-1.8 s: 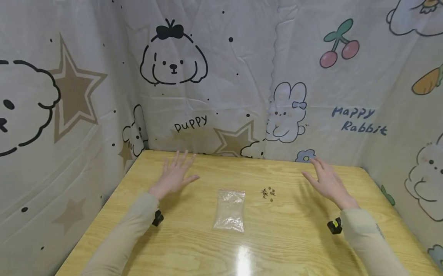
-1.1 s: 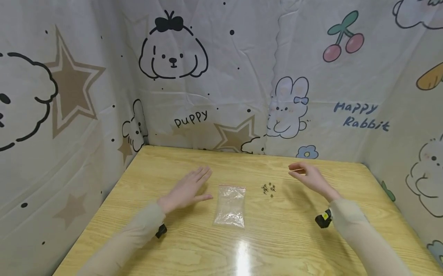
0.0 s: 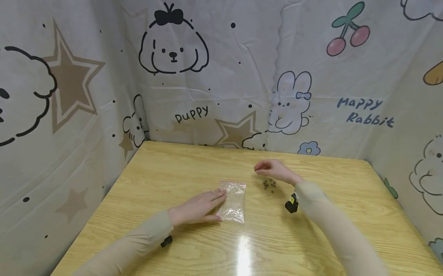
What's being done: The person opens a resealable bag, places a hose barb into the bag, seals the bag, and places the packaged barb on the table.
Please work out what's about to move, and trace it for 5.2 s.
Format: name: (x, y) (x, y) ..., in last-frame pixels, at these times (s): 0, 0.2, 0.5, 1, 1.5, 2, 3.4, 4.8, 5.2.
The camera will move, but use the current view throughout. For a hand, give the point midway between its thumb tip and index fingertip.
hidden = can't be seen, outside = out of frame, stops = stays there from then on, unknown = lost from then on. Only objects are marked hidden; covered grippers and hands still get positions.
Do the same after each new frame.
right hand: (254, 170) (248, 172) (240, 175) (238, 183) (240, 187) (243, 188) (247, 200) (243, 195) (241, 195)

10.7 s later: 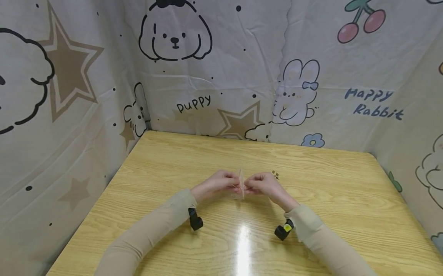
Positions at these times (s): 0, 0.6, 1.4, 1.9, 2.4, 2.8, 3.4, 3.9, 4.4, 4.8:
clear resealable plastic bag: (235, 189) (238, 187) (240, 182) (240, 182) (240, 182) (239, 182) (238, 182) (237, 181) stops
right hand: (244, 182) (247, 180) (254, 179) (253, 180) (251, 179) (249, 179) (249, 179) (250, 178) (258, 170) (274, 168)

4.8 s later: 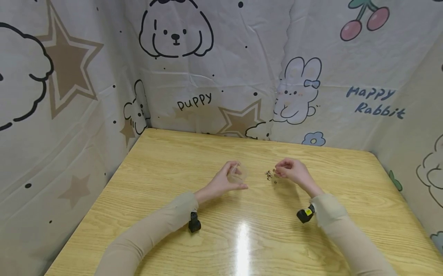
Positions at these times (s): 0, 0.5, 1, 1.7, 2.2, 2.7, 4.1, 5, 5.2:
small dark metal hose barb: hidden (278, 173) (278, 174) (269, 167) (248, 166) (241, 168) hidden hidden hidden
small dark metal hose barb: hidden (277, 176) hidden hidden hidden hidden (277, 172) (272, 165) (263, 164)
right hand: (274, 167) (277, 174) (277, 176) (267, 166) (248, 165) (242, 165) (275, 170) (271, 165) (262, 164)

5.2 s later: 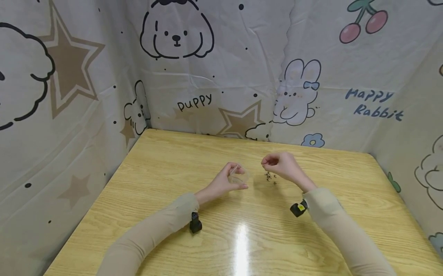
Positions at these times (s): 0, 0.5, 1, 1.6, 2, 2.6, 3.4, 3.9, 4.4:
small dark metal hose barb: (263, 165) (238, 172) hidden hidden hidden hidden hidden hidden hidden
small dark metal hose barb: (275, 176) (275, 176) (275, 176) (275, 176) (275, 176) (276, 176) (269, 169) (252, 168) (239, 171)
right hand: (262, 164) (242, 171) (253, 164) (274, 171) (273, 174) (274, 174) (268, 168) (252, 167) (243, 168)

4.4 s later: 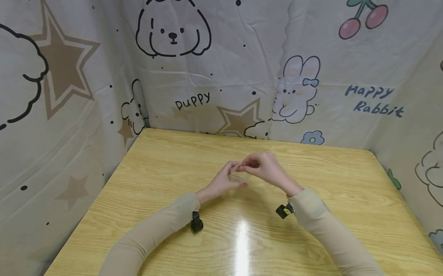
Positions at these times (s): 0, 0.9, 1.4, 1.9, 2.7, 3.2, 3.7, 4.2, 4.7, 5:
small dark metal hose barb: (273, 169) (273, 169) (273, 169) (272, 169) (273, 168) (260, 162) (238, 168) hidden hidden hidden
right hand: (242, 167) (264, 163) (272, 166) (270, 168) (272, 168) (259, 162) (241, 166) (251, 164) (268, 173) (272, 177)

